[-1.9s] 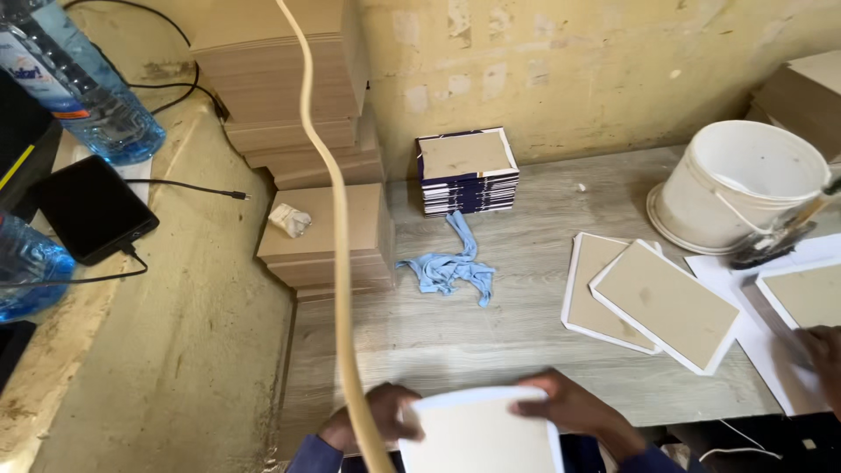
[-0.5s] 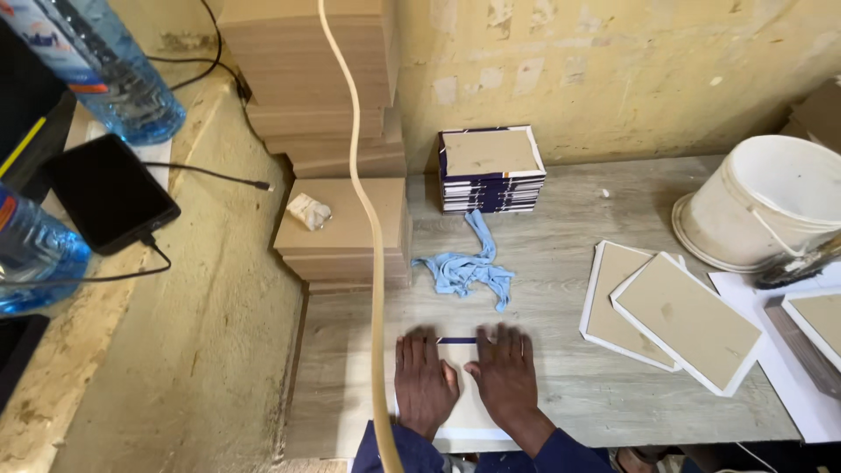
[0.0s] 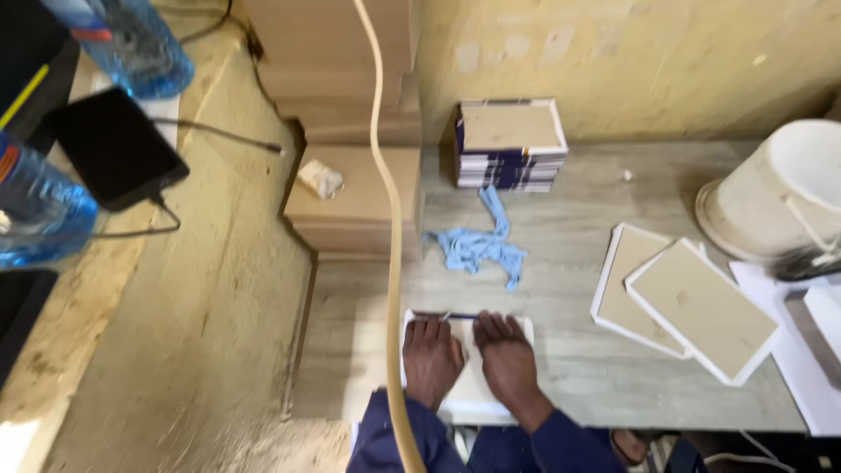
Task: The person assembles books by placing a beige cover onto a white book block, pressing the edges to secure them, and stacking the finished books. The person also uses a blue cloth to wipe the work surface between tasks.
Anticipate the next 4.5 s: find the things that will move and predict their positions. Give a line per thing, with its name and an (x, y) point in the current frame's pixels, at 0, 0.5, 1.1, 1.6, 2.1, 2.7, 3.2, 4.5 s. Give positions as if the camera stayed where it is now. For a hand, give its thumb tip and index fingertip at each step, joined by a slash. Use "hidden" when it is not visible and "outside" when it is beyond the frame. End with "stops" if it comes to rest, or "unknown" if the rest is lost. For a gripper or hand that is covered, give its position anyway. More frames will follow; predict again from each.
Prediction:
beige cover board with purple printed wrap: (469, 368) (465, 418) (470, 363) (467, 365) (468, 366) (465, 373) (468, 428) (489, 410)
left hand: (453, 361)/(449, 354) (455, 454)/(431, 441) (423, 336)/(426, 319) (455, 353)/(454, 322) (451, 355)/(453, 319) (469, 406)/(455, 430) (451, 419)/(438, 389) (433, 364)/(431, 346)
right hand: (486, 366)/(475, 340) (474, 435)/(451, 359) (479, 347)/(495, 323) (464, 359)/(466, 335) (473, 367)/(490, 331) (475, 343)/(486, 322) (492, 366)/(483, 371) (537, 355)/(531, 352)

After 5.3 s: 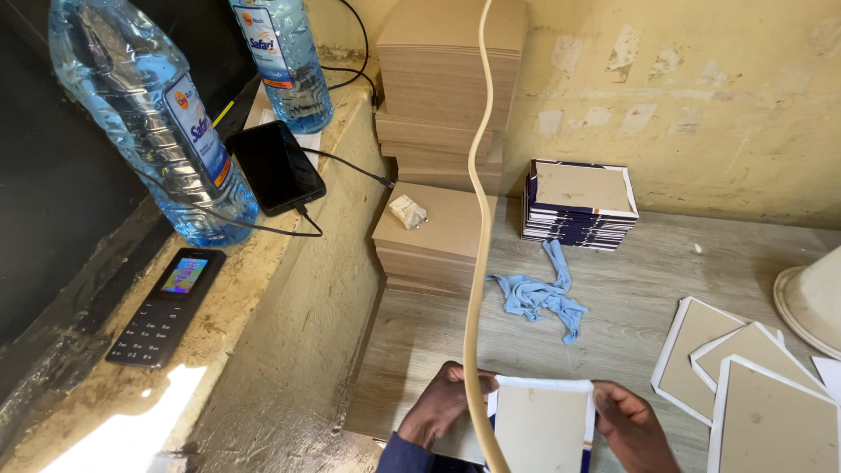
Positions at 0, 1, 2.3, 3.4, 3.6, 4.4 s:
beige cover board with purple printed wrap: (539, 438) (519, 428) (518, 434) (490, 455) (467, 464) (537, 447)
left hand: (499, 392)/(500, 397) (484, 366)/(499, 360) (510, 386)/(506, 360) outside outside (485, 408)/(489, 395)
right hand: (599, 406)/(584, 399) (514, 395)/(531, 371) (538, 404)/(511, 389) (497, 400)/(502, 374) (505, 430)/(512, 440) (572, 392)/(573, 384)

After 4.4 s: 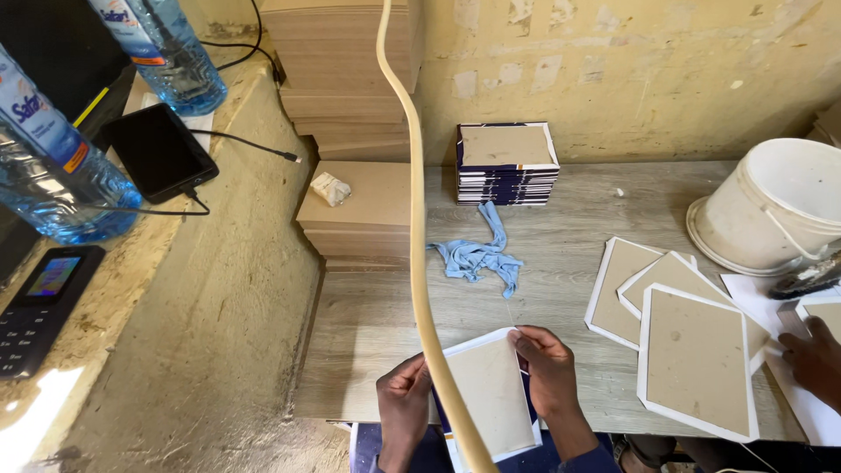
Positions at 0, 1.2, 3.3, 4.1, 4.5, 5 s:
beige cover board with purple printed wrap: (488, 401) (488, 399) (559, 356) (509, 137) stops
left hand: (434, 373)/(437, 361) (438, 372)/(451, 370) (465, 324)/(473, 309) (489, 177)/(481, 163) (484, 186)/(480, 165) (469, 161)/(453, 161)
right hand: (517, 344)/(517, 336) (544, 344)/(536, 357) (623, 368)/(623, 354) (486, 174)/(472, 159) (490, 171)/(473, 162) (493, 169)/(481, 163)

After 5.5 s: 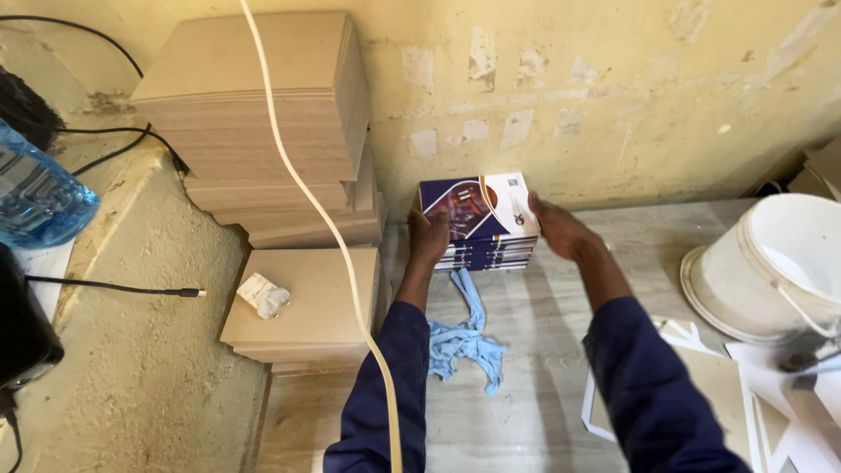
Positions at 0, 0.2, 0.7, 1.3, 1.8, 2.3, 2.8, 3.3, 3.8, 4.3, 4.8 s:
beige cover board with white paper edges: (635, 368) (635, 368) (635, 368) (635, 368) (635, 368) (635, 368) (635, 368) (636, 381) (619, 400) outside outside
beige cover board with white paper edges: (696, 375) (696, 375) (696, 375) (696, 375) (696, 375) (696, 375) (690, 378) (701, 374) (714, 380) (691, 401) (691, 401)
beige cover board with white paper edges: (707, 424) (707, 424) (707, 424) (715, 420) (706, 392) (735, 425) (723, 427) (738, 398) (756, 403) (706, 431) (706, 431)
beige cover board with white paper edges: (703, 401) (703, 401) (703, 401) (737, 407) (732, 402) (720, 393) (716, 382) (701, 349) (702, 347) (668, 375) (668, 375)
left hand: (450, 215)/(420, 213) (536, 327)/(537, 324) outside (734, 460)/(726, 449) (760, 461)/(733, 436) (783, 444)/(758, 419) (755, 438)/(746, 425) (631, 442)/(623, 444) (579, 460)/(573, 457) outside outside
right hand: (525, 186)/(522, 197) (622, 218)/(600, 212) outside outside (695, 468)/(699, 458) (627, 448)/(633, 443) (595, 426)/(601, 413) (666, 406)/(668, 402) (667, 406)/(674, 400) outside outside

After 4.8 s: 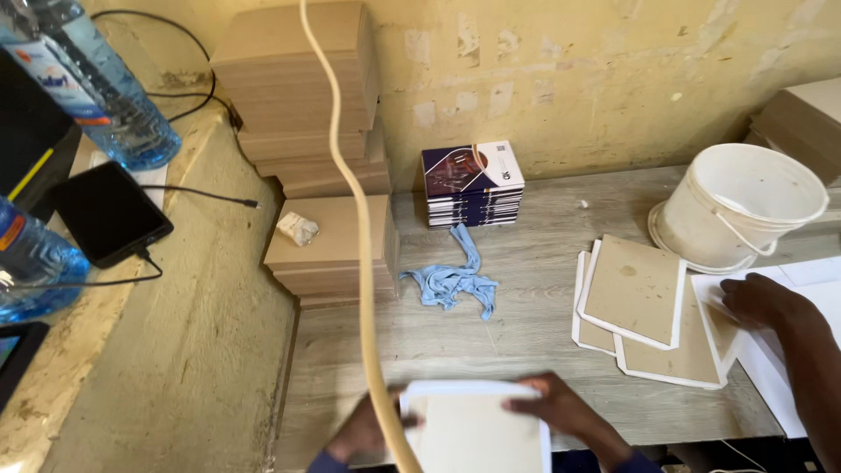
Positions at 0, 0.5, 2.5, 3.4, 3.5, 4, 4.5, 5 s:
beige cover board with white paper edges: (476, 432) (460, 386) hidden (480, 454) (485, 462) (467, 390) (465, 406) (464, 403)
blue cloth: (453, 281) (453, 281) (435, 282) (410, 314) stops
left hand: (427, 428)/(421, 398) (428, 376)/(407, 336) unknown
right hand: (503, 411)/(509, 411) (425, 373)/(434, 345) (435, 315)/(429, 279) (503, 452)/(508, 450) (506, 448)/(517, 443) (492, 360)/(503, 351) (453, 385)/(458, 374) (461, 357)/(478, 366)

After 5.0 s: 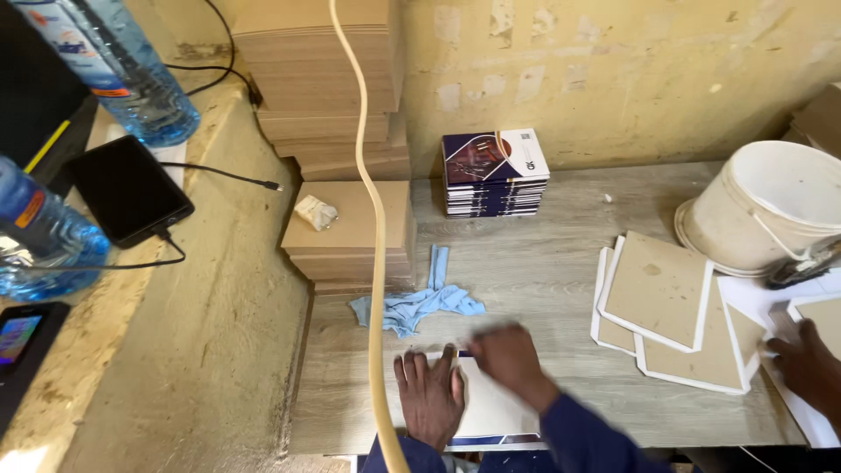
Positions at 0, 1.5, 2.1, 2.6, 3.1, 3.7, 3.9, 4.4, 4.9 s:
beige cover board with white paper edges: (473, 399) (470, 424) (495, 427) (492, 425) (500, 424) (488, 444) (479, 433) (472, 419) (473, 422)
blue cloth: (419, 304) (419, 304) (419, 304) (419, 304) (419, 304) (419, 304) (419, 304) (419, 304) (469, 303)
right hand: (470, 351)/(486, 361) (503, 364)/(487, 360) (526, 370)/(522, 358) (537, 367)/(529, 363) (547, 367)/(536, 373) (537, 391)/(532, 404) (511, 371)/(502, 372) (478, 384)/(487, 374) (513, 364)/(520, 363)

